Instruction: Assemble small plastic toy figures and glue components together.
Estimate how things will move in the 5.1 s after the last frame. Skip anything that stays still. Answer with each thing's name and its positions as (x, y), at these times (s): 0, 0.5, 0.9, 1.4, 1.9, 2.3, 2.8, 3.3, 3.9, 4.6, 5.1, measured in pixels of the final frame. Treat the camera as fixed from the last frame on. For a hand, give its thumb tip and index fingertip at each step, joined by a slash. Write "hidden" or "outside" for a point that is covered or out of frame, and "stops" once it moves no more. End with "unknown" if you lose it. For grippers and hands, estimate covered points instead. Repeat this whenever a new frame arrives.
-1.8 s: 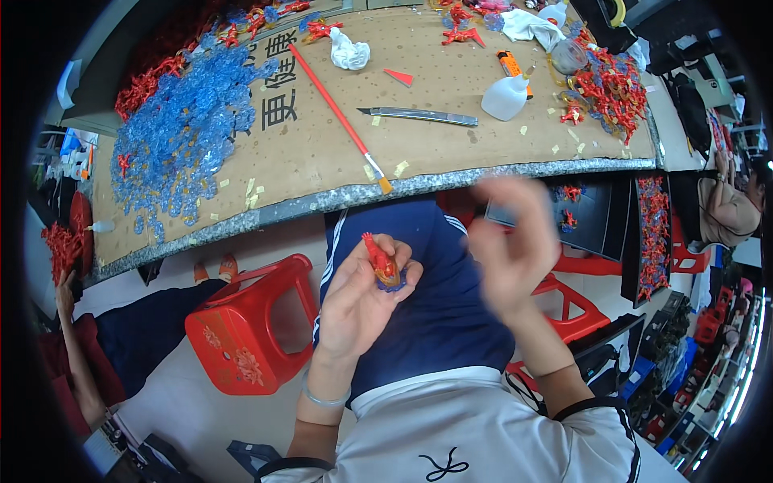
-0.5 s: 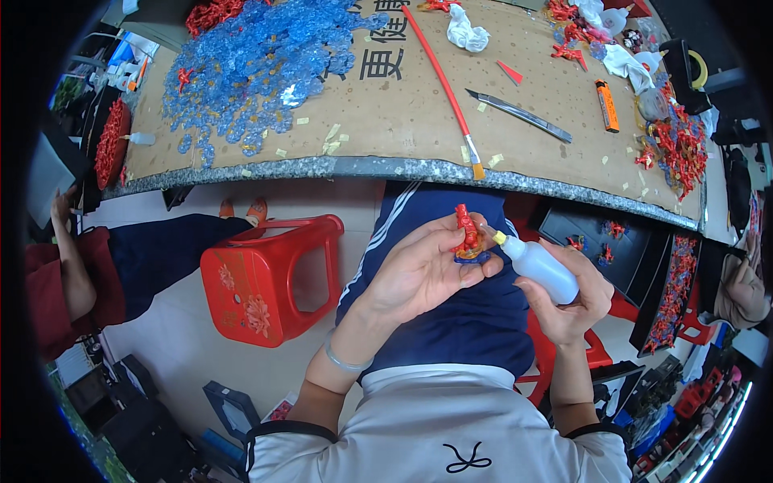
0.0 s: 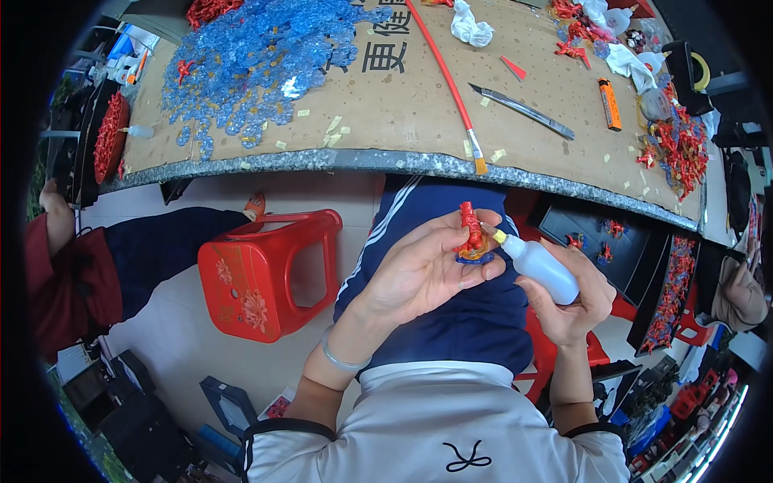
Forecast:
red toy figure with amber and blue base: (472, 234) (473, 236) (474, 237) (474, 236) (474, 237) (472, 237) (475, 237) (469, 234) (473, 216) (488, 225) (486, 226)
white glue bottle: (541, 268) (542, 271) (541, 272) (544, 273) (544, 272) (544, 272) (542, 274) (618, 141) stops
left hand: (459, 228)/(498, 219) (461, 230)/(499, 219) (462, 231)/(501, 220) (458, 230)/(501, 221) (463, 229)/(501, 220) (461, 229)/(498, 217) (465, 230)/(500, 218) (461, 240)/(493, 216) (475, 224)/(490, 198) (488, 232)/(482, 215) (483, 233)/(481, 213)
right hand: (517, 279)/(547, 244) (518, 281)/(548, 246) (518, 282)/(548, 247) (519, 282)/(550, 248) (519, 279)/(550, 247) (521, 280)/(552, 248) (518, 282)/(549, 248) (613, 141)/(627, 128) (490, 275)/(510, 237) (505, 235)/(519, 225) (504, 242)/(516, 233)

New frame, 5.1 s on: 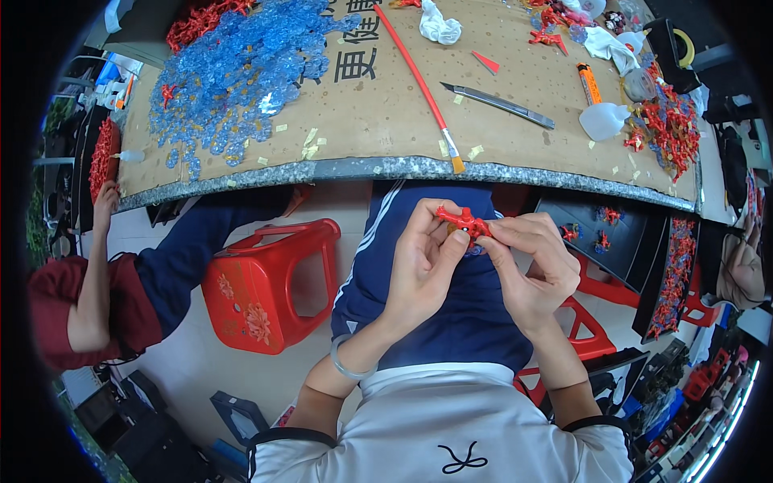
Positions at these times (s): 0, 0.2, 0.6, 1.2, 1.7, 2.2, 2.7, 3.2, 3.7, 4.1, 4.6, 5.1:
red toy figure with amber and blue base: (466, 225) (466, 226) (464, 224) (462, 227) (461, 230) (455, 228) (453, 235) (449, 239) (441, 239) (443, 230) (450, 233) (441, 247)
left hand: (464, 232)/(462, 212) (466, 233)/(463, 215) (463, 232)/(459, 212) (462, 233)/(456, 214) (461, 238)/(460, 216) (456, 232)/(453, 213) (455, 233)/(450, 219) (439, 228)/(446, 223) (437, 223)/(436, 224) (447, 230)/(436, 216) (453, 233)/(445, 221) (429, 231)/(439, 227)
right hand: (486, 240)/(497, 230) (489, 241)/(497, 230) (479, 244)/(485, 227) (483, 247)/(487, 230) (487, 245)/(489, 229) (477, 239)/(484, 220) (478, 243)/(481, 228) (477, 249)/(482, 234) (467, 249)/(472, 233) (461, 246)/(475, 219) (469, 248)/(481, 225) (465, 266)/(475, 241)

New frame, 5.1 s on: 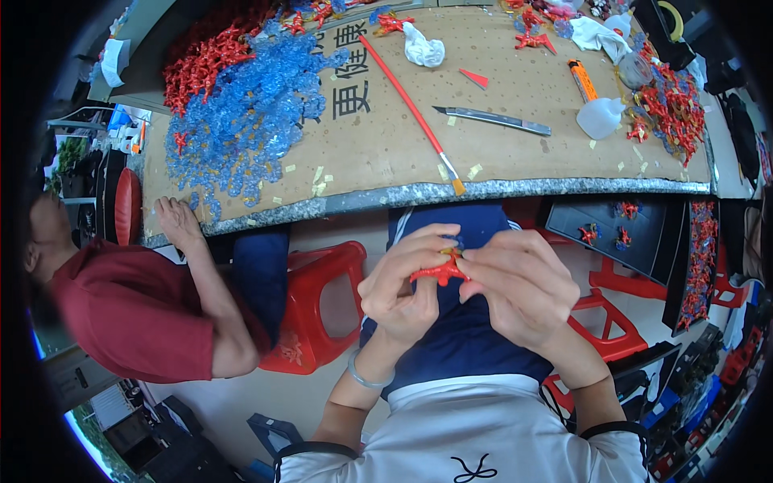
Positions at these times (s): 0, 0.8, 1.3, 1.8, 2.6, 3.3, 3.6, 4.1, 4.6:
red toy figure with amber and blue base: (444, 269) (459, 304) (444, 248) (445, 243) (448, 265) (446, 250) stops
left hand: (434, 254)/(441, 250) (455, 288)/(453, 285) (446, 244)/(444, 233) (443, 246)/(442, 233) (436, 249)/(444, 247) (450, 248)/(444, 237) stops
right hand: (469, 285)/(474, 262) (477, 325)/(483, 297) (466, 250)/(470, 243) (469, 242)/(470, 236) (471, 284)/(479, 257) (470, 252)/(477, 244) (470, 239)/(471, 236) (469, 233)/(467, 231) (469, 241)/(471, 237)

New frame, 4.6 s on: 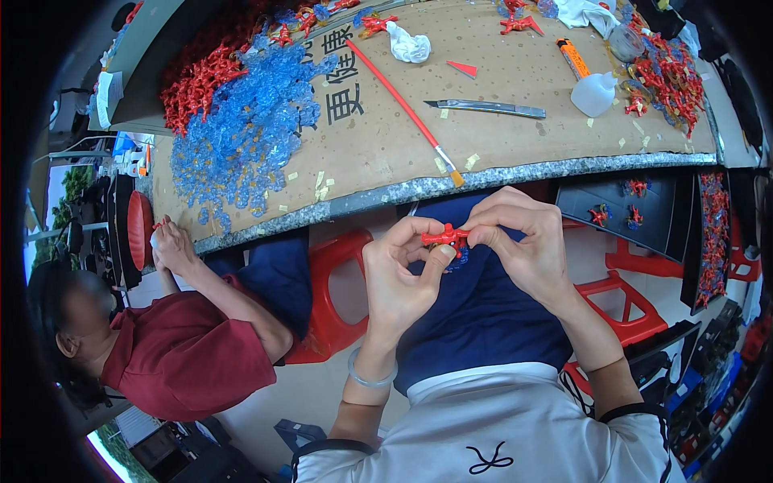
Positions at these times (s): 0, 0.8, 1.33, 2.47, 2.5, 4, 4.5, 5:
red toy figure with amber and blue base: (451, 240) (448, 263) (450, 263) (459, 247) (460, 247) (450, 229) (451, 231) (456, 238)
left hand: (450, 243)/(444, 232) (440, 245)/(442, 246) (454, 253)/(448, 245) (443, 243)/(469, 210) (443, 243)/(471, 210) (448, 240)/(408, 200) (450, 240)/(437, 218) (452, 242)/(455, 237)
right hand: (471, 232)/(473, 228) (474, 286)/(477, 256) (471, 282)/(478, 251) (500, 214)/(481, 196) (499, 213)/(482, 196) (490, 232)/(490, 211) (476, 237)/(479, 218) (479, 236)/(476, 224)

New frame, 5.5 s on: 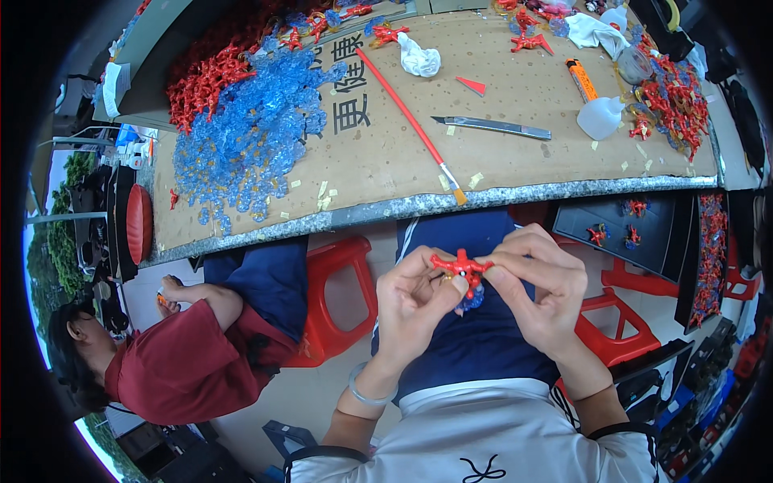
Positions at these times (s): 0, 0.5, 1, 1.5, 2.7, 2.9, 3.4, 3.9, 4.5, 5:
red toy figure with amber and blue base: (464, 273) (483, 390) (484, 406) (487, 407) (487, 391) (491, 399) (486, 408) (491, 405) (479, 263) (476, 260)
left hand: (462, 278)/(462, 270) (481, 392)/(481, 363) (489, 407)/(474, 381) (492, 406)/(477, 382) (486, 395)/(483, 365) (486, 402)/(484, 372) (492, 409)/(474, 386) (493, 398)/(485, 373) (477, 269)/(477, 265) (474, 265)/(473, 265)
right hand: (491, 272)/(488, 259) (502, 397)/(505, 369) (505, 418)/(504, 395) (505, 420)/(507, 399) (502, 399)/(506, 371) (504, 403)/(511, 378) (496, 417)/(509, 389) (508, 399)/(514, 378) (502, 263)/(498, 253) (498, 258)/(495, 250)

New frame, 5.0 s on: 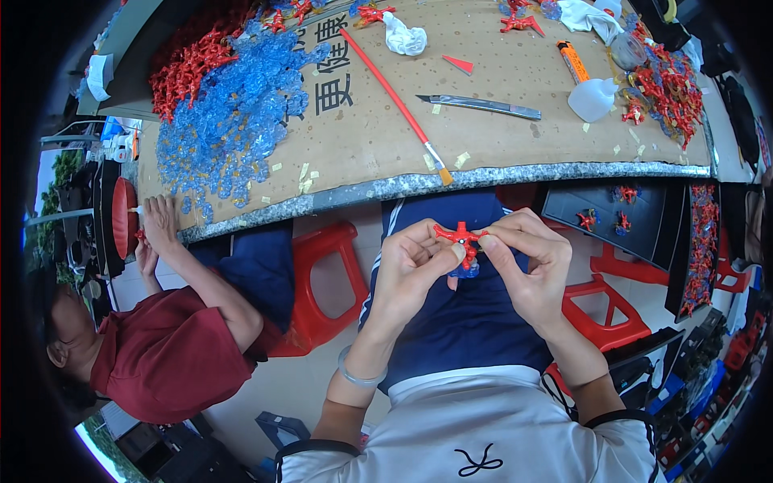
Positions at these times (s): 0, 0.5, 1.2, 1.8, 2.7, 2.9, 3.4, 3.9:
left hand: (461, 248)/(461, 248) (458, 247)/(462, 246) (456, 248)/(463, 246) (460, 248)/(458, 236) (460, 261)/(446, 221) (455, 263)/(438, 222) (466, 253)/(460, 214) (458, 245)/(469, 211)
right hand: (486, 241)/(484, 232) (484, 239)/(481, 231) (485, 241)/(482, 232) (485, 245)/(480, 229) (476, 227)/(472, 225) (476, 227)/(471, 224) (486, 224)/(477, 212) (487, 228)/(477, 212)

